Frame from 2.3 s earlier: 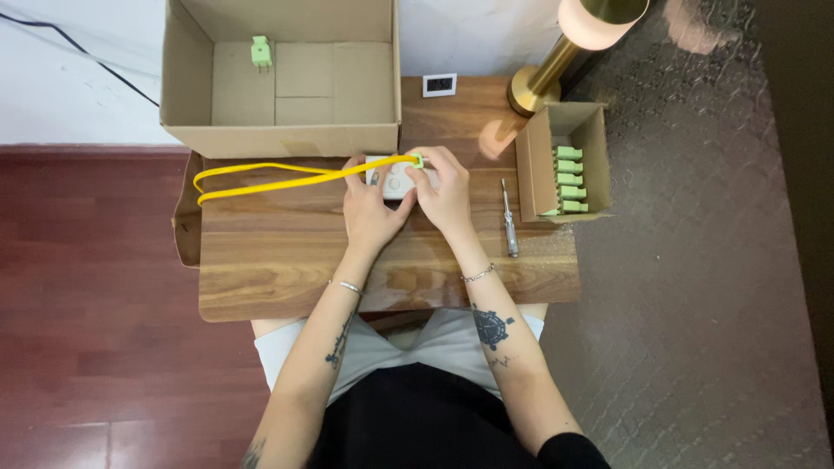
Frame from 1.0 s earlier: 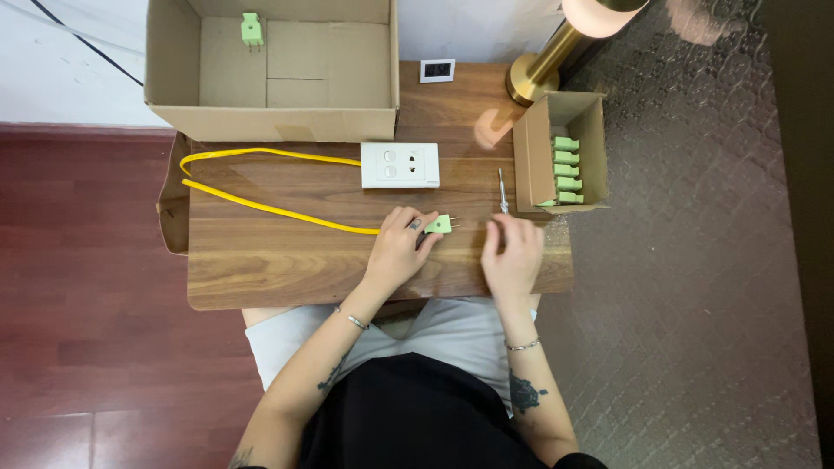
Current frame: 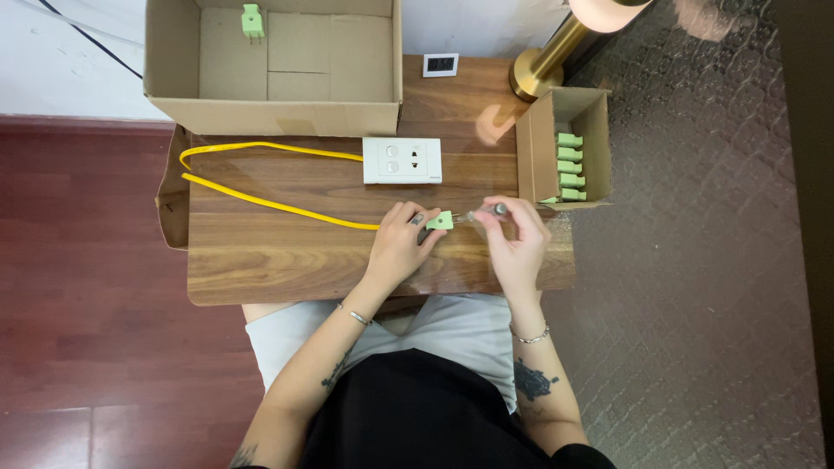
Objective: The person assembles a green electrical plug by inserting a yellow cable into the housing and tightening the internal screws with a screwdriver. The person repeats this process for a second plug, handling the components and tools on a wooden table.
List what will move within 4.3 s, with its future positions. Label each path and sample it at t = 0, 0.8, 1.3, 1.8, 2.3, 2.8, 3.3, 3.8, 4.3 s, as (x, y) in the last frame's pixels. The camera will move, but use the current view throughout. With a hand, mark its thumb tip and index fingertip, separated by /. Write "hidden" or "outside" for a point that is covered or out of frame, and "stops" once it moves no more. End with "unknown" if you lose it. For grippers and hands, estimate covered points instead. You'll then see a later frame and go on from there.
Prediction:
clear-handled screwdriver: (482, 212) (458, 210) (455, 208) (450, 212) (463, 206) (460, 206) stops
right hand: (475, 209)/(485, 200) (453, 207)/(456, 191) (444, 203)/(450, 198) (445, 208)/(439, 203) (449, 206)/(460, 197) (447, 205)/(459, 197) (446, 207)/(449, 204) (451, 215)/(455, 187) (447, 207)/(457, 202)

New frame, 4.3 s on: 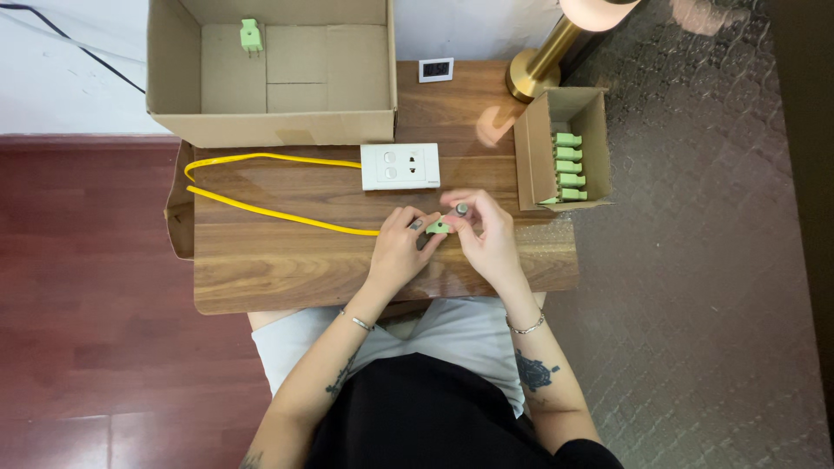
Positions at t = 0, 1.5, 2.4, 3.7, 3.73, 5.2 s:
clear-handled screwdriver: (453, 215) (457, 214) (455, 215) (456, 214) (457, 214) (501, 215)
right hand: (443, 212)/(453, 206) (452, 215)/(452, 203) (450, 216)/(447, 201) (460, 214)/(451, 193) (456, 217)/(452, 192) (495, 222)/(505, 229)

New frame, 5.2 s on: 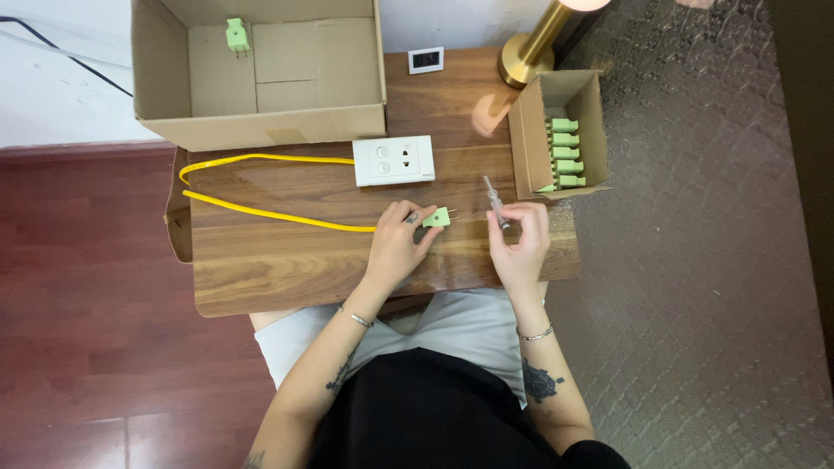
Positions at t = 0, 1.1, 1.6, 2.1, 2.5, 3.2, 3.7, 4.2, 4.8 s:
green plug base: (437, 219) (432, 235) stops
green plug cover: (437, 218) (432, 234) (433, 227) (430, 228) (432, 224) (441, 204) stops
left hand: (438, 228)/(434, 211) (434, 248)/(428, 226) (428, 237)/(432, 214) (408, 234)/(409, 232) stops
right hand: (490, 211)/(501, 218) (480, 223)/(478, 221) (438, 232)/(437, 217) (434, 238)/(434, 215) (434, 234)/(436, 214) (449, 210)/(444, 193) (453, 206)/(442, 193) (454, 218)/(448, 210) (454, 225)/(452, 225)

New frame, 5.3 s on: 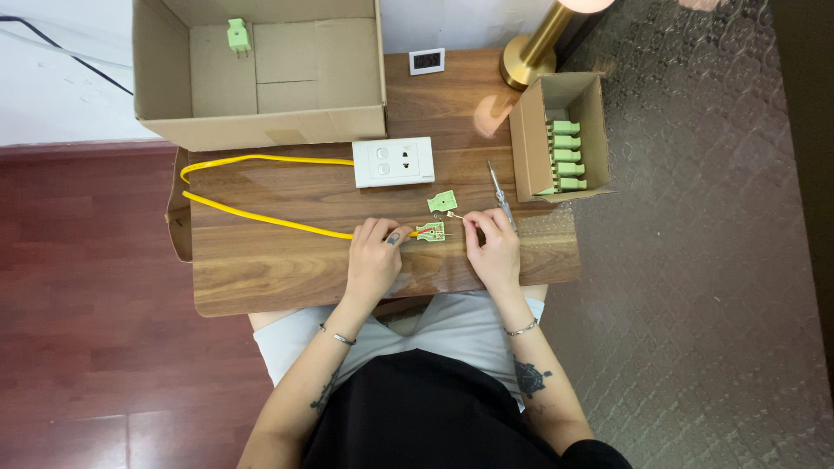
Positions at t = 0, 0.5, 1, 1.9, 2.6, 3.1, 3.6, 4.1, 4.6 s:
left hand: (407, 234)/(407, 234) (407, 234)/(408, 234) (407, 234)/(408, 234) (409, 238)/(409, 236) (394, 200)/(394, 195) (412, 228)/(411, 217) (430, 244)/(427, 225) stops
right hand: (468, 222)/(467, 220) (448, 238)/(448, 232) (454, 234)/(453, 234) (440, 238)/(443, 222) (440, 240)/(443, 224) (453, 229)/(452, 226) (455, 227)/(456, 229) (457, 227)/(456, 230) (446, 236)/(445, 237)

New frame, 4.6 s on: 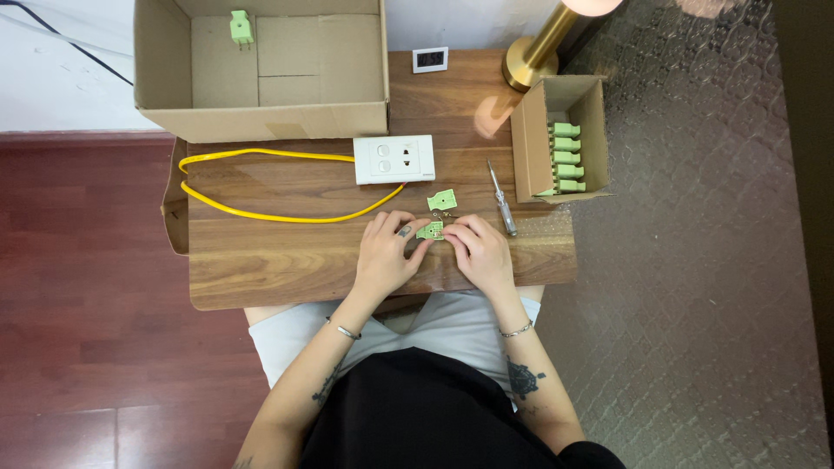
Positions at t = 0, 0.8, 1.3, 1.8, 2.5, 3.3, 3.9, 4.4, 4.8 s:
green plug cover: (442, 201) (442, 201) (442, 201) (442, 201) (449, 196) (438, 209) (441, 202) (443, 202) (430, 229)
left hand: (428, 242)/(428, 224) (429, 242)/(429, 224) (428, 242)/(428, 224) (429, 242)/(429, 225) (427, 243)/(427, 225) (428, 242)/(427, 223) (426, 245)/(421, 220) (407, 237)/(408, 214) (400, 237)/(408, 217)
right hand: (446, 234)/(444, 235) (460, 218)/(460, 218) (451, 225)/(451, 227) (458, 220)/(451, 219) (458, 201)/(454, 188) (458, 205)/(454, 199) (447, 208)/(448, 191) (447, 212)/(447, 193) (437, 242)/(436, 219)

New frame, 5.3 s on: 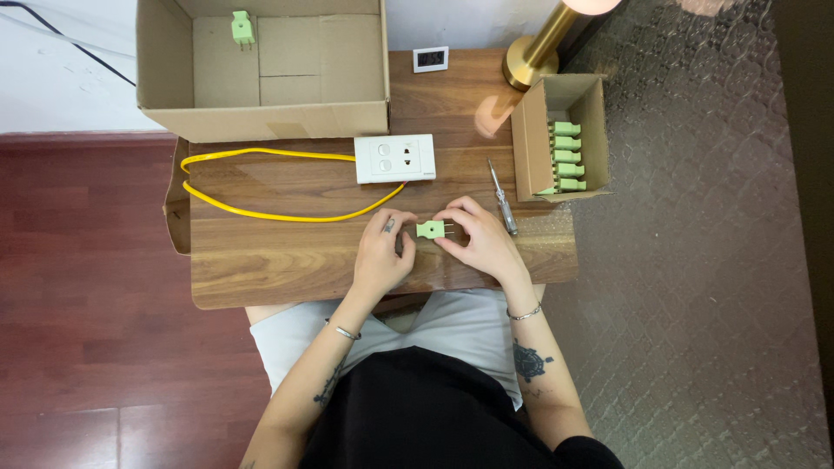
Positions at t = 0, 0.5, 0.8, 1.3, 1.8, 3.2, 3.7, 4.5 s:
green plug base: (430, 232) (431, 233) (431, 233) (430, 236) (429, 234) (432, 231) (430, 234) (422, 217)
left hand: (404, 235)/(416, 220) (424, 241)/(419, 230) (423, 246)/(422, 236) (398, 219)/(401, 211) (406, 221)/(406, 217) (426, 241)/(421, 232) (420, 242)/(424, 235) (416, 229)/(417, 215)
right hand: (438, 242)/(436, 220) (439, 243)/(436, 227) (441, 243)/(439, 236) (435, 247)/(437, 236) (435, 244)/(437, 235) (437, 245)/(437, 224) (436, 246)/(437, 225) (440, 218)/(439, 212)

